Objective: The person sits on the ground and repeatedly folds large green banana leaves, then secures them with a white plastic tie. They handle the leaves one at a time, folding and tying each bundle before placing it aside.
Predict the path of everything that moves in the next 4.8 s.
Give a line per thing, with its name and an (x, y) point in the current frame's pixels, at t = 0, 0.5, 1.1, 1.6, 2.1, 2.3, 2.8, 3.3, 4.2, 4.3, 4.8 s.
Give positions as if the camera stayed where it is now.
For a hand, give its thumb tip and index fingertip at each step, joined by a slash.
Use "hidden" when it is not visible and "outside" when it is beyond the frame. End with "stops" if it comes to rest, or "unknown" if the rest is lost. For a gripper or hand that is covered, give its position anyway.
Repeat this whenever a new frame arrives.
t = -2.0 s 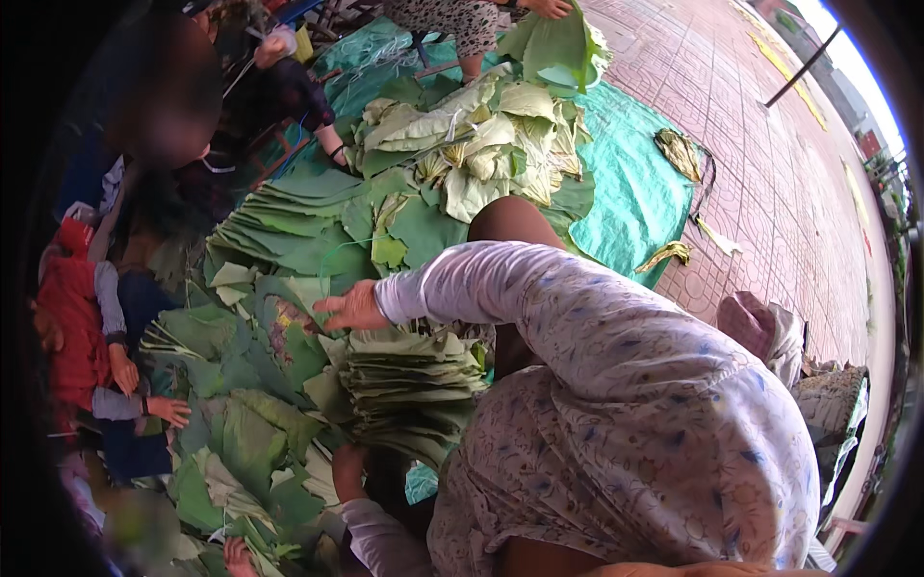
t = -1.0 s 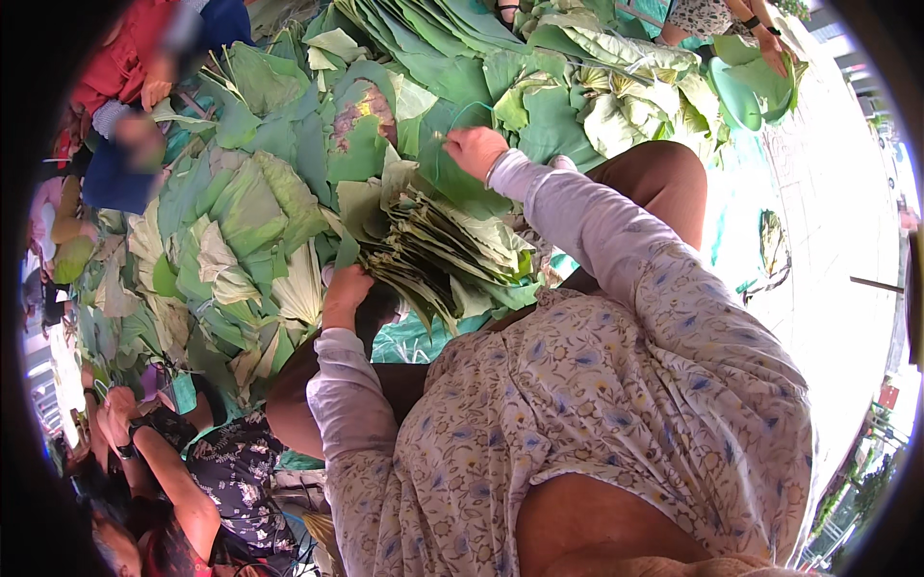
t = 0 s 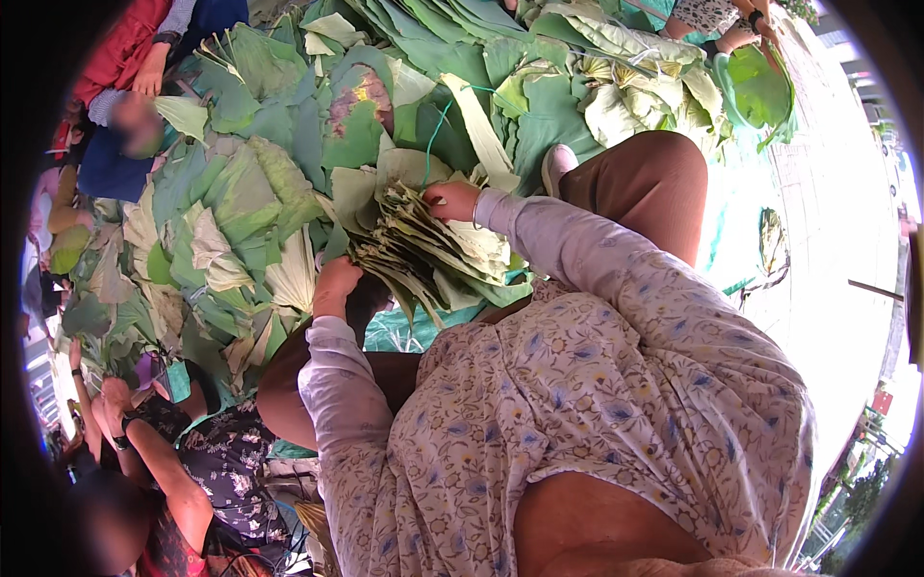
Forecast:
small bunch of folded green leaves: (474, 133) (467, 154) (467, 140) (467, 140) (467, 140) (467, 140) (467, 140) (454, 150) (452, 160) (450, 160) (506, 95)
thin green string: (436, 130) (436, 130) (436, 130) (436, 130) (436, 130) (436, 130) (436, 130) (436, 130) (494, 101) (491, 98) (451, 137)
left hand: (357, 270)/(353, 269) (354, 270)/(353, 270) (358, 270)/(353, 267) (355, 268)/(352, 268) (354, 268)/(353, 273) (355, 273)/(354, 279) (357, 273)/(354, 277) (355, 271)/(352, 272) (347, 288)/(342, 283) (345, 288)/(340, 284) (321, 294)/(315, 291)
right hand: (428, 212)/(425, 205) (481, 109)/(491, 105) (438, 175)/(443, 176) (426, 211)/(429, 206) (427, 200)/(427, 196) (431, 196)/(432, 193) (425, 199)/(434, 190) (452, 145)/(459, 142) (432, 130)/(440, 112) (433, 127)/(439, 112) (552, 25)/(566, 28)

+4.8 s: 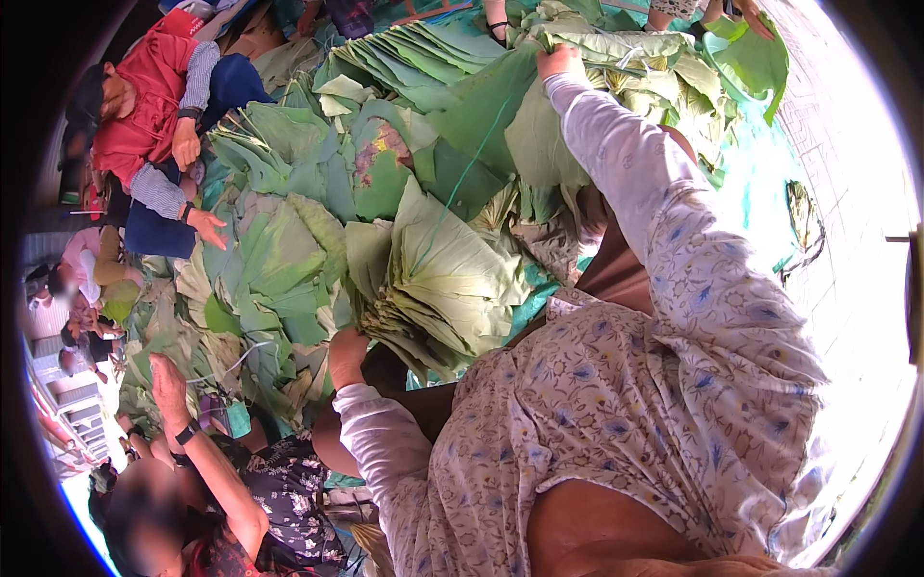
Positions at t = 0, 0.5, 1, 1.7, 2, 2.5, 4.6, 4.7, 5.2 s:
small bunch of folded green leaves: (513, 127) (643, 51) (531, 65) (557, 79) (557, 77) (479, 90) (279, 187) (279, 187) (308, 172)
white plastic tie: hidden hidden hidden (409, 393) (414, 385) (294, 456) (365, 159) (357, 191) hidden
left hand: (369, 326)/(364, 324) (365, 320)/(367, 323) (327, 356)/(319, 347) (401, 378)/(398, 377) (421, 378)/(425, 380) (308, 442)/(316, 439) (238, 229)/(258, 170) (244, 236)/(260, 180) (259, 219)/(290, 171)
right hand: (540, 51)/(554, 51) (666, 12)/(682, 18) (571, 4)/outside (579, 16)/(588, 3) (593, 20)/(602, 13) (553, 25)/(549, 16) (408, 131)/(416, 128) (401, 221)/(387, 181) (377, 171)/(363, 156)

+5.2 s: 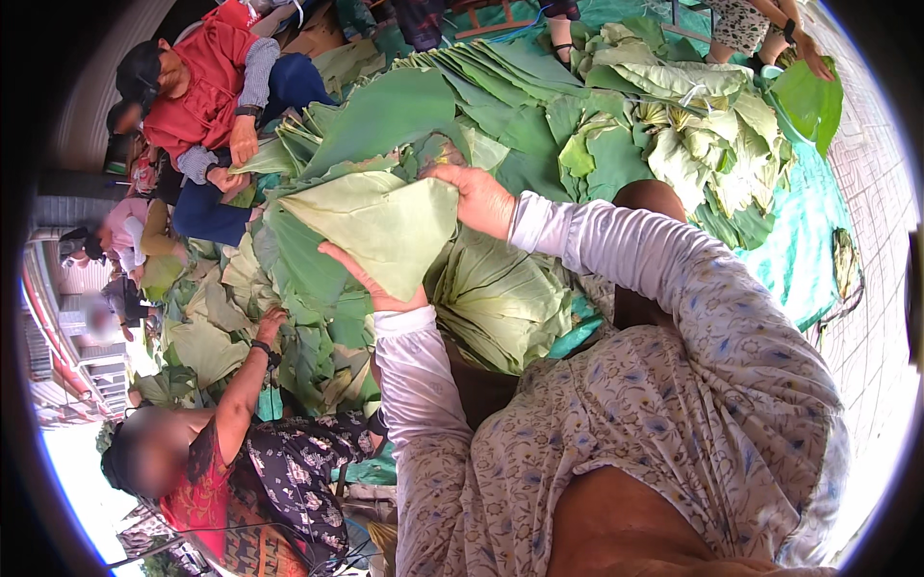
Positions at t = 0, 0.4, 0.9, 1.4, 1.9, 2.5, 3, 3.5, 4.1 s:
small bunch of folded green leaves: (368, 209) (383, 207) (396, 269) (345, 309) (354, 296) (409, 258) (409, 244) (409, 235) (384, 234)
left hand: (315, 239)/(348, 194) (322, 239)/(339, 212) (298, 267)/(311, 236) (228, 363)/(231, 326) (248, 357)/(244, 322) (365, 238)/(353, 202) (403, 245)/(378, 221) (397, 248)/(397, 213) (356, 253)/(368, 219)
right hand: (434, 202)/(421, 186) (463, 169)/(444, 149) (493, 91)/(483, 108) (505, 153)/(515, 136) (521, 124)/(525, 120) (426, 143)/(437, 127) (412, 253)/(409, 244) (430, 270)/(408, 248) (457, 162)/(443, 146)

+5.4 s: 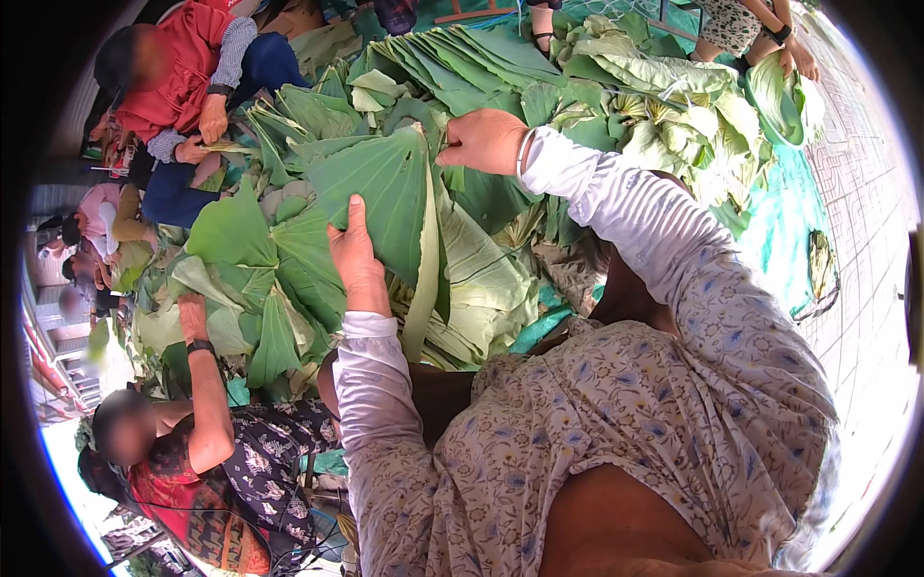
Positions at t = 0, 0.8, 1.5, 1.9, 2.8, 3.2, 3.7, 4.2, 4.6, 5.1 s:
small bunch of folded green leaves: (383, 209) (441, 253) (436, 265) (441, 280) (435, 247) (449, 221) (463, 230) (424, 211) (419, 192) (408, 193)
white plastic tie: hidden hidden hidden hidden (460, 231) (460, 228) (459, 222) (445, 214) (441, 207) (426, 248)
left hand: (356, 197)/(347, 202) (434, 242)/(409, 253) (423, 282)/(422, 281) (434, 253)/(434, 246) (461, 236)/(457, 233) (486, 237)/(487, 234) (480, 229)/(481, 237) (454, 227)/(457, 229) (457, 219)/(459, 217) (442, 228)/(442, 220)
right hand: (440, 163)/(457, 148) (449, 235)/(461, 226) (423, 260)/(436, 250) (433, 247)/(449, 255) (475, 238)/(479, 235) (486, 232)/(487, 224) (453, 232)/(458, 223) (467, 226)/(464, 218) (458, 234)/(464, 236) (444, 201)/(442, 201)

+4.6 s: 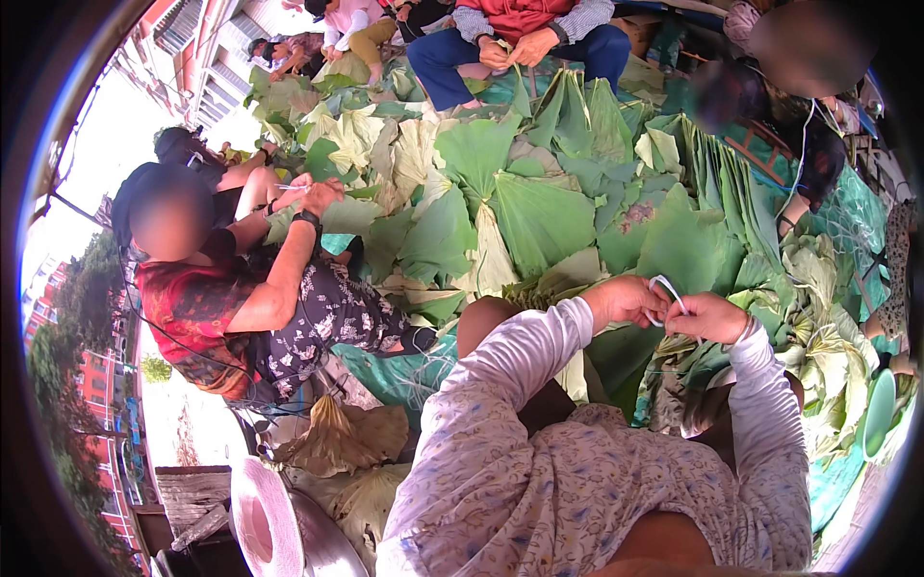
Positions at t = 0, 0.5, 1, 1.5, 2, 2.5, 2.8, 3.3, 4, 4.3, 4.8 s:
small bunch of folded green leaves: (667, 267) (662, 260) (659, 268) (651, 314) (647, 282) (651, 342) (651, 334) (664, 345) (653, 319) (639, 308) (636, 303)
white plastic tie: (664, 288) (630, 305) (653, 318) (664, 270) (661, 268) (664, 317) (665, 261) (680, 291) (658, 280) stops
left hand: (666, 306)/(667, 306) (661, 306)/(665, 300) (665, 292)/(674, 287) (662, 270)/(657, 264) (644, 255)/(642, 259) (671, 307)/(673, 301) (663, 279)/(664, 281) (653, 273)/(658, 274) (656, 280)/(661, 278) stops
right hand: (676, 323)/(672, 326) (680, 291)/(676, 288) (671, 295)/(667, 289) (690, 263)/(683, 253) (708, 262)/(704, 252) (675, 282)/(665, 259) (678, 286)/(684, 239) (748, 276)/(712, 290) (685, 276)/(682, 261) (668, 285)/(669, 276) (670, 285)/(672, 281)

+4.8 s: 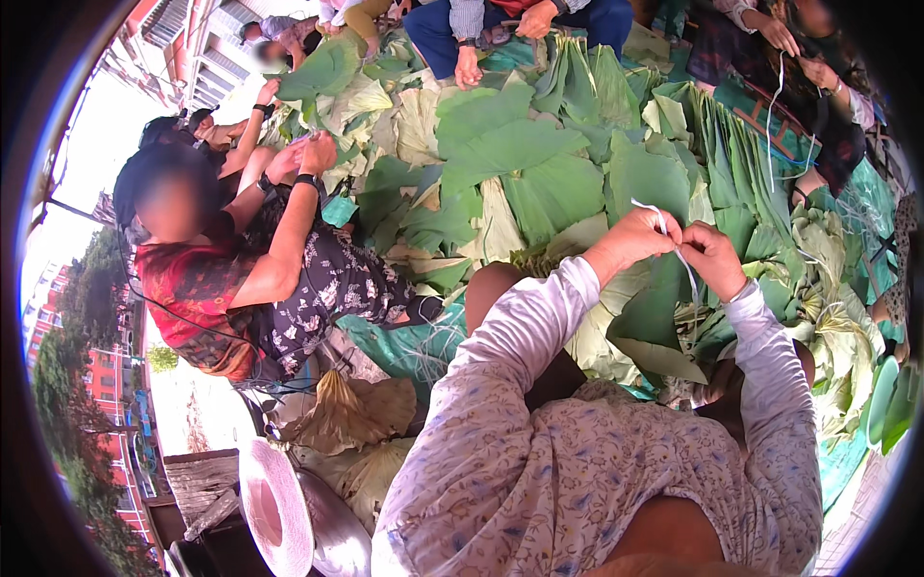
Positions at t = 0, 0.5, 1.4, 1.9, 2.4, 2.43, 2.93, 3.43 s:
small bunch of folded green leaves: (650, 267) (655, 278) (672, 258) (689, 200) (680, 251) (687, 246) (683, 247) (709, 240)
white plastic tie: (676, 248) (674, 257) (680, 233) (717, 217) (694, 259) (696, 259) (684, 259) (720, 249)
left hand: (673, 246)/(677, 244) (676, 233)/(679, 226) (669, 229)/(663, 230) (670, 233)/(678, 246) (662, 253)/(664, 255) (661, 252)/(663, 256) (643, 241)/(650, 253) (664, 238)/(668, 249)
right hand: (684, 249)/(686, 245) (685, 244)/(687, 239) (708, 220)/(704, 222) (755, 218)/(748, 219) (695, 271)/(703, 255) (696, 271)/(706, 255) (691, 279)/(696, 256) (725, 263)/(742, 243)

